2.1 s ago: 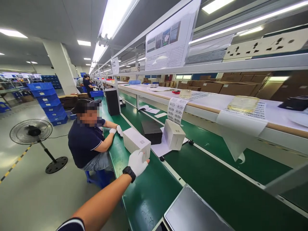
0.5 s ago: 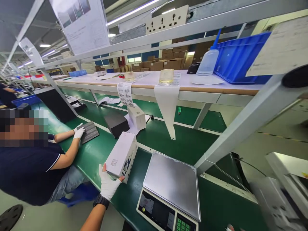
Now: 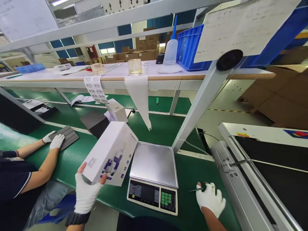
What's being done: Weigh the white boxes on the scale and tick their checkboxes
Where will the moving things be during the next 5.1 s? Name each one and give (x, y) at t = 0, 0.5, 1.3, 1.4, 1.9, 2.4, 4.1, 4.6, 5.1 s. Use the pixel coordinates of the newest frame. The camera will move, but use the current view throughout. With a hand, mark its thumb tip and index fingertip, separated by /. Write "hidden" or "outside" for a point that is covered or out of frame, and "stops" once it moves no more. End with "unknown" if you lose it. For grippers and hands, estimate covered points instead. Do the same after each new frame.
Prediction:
white product box: (111, 154) (146, 151) stops
green pen: (197, 189) (202, 198) (200, 199) (200, 200) (200, 194) (200, 187) (167, 116) (168, 116) (177, 113)
left hand: (106, 173)/(87, 162) (115, 170)/(119, 170) (120, 178)/(120, 180) (120, 177)/(121, 178) (120, 192)/(121, 186) (117, 182)/(118, 183) unknown
right hand: (200, 182)/(203, 183) (201, 187)/(205, 186) (196, 187)/(202, 187) (196, 187)/(201, 187) unknown

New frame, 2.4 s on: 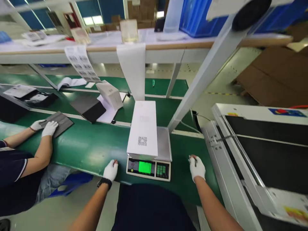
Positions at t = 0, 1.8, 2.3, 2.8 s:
green pen: (192, 159) (165, 96) (167, 95) (177, 90)
right hand: (190, 155)/(189, 155) (152, 99)/(152, 105) (153, 99)/(153, 106) (163, 78)/(161, 82)

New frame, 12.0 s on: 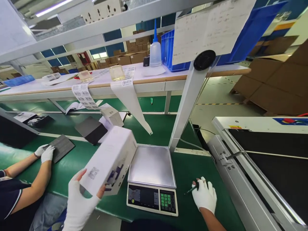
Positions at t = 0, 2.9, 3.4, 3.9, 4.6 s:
white product box: (110, 162) (132, 143) stops
green pen: (192, 189) (162, 119) (163, 118) (177, 112) (135, 100)
right hand: (196, 181)/(196, 180) (149, 121)/(150, 127) (150, 121)/(151, 127) (152, 107)/(151, 110) (130, 82)/(133, 85)

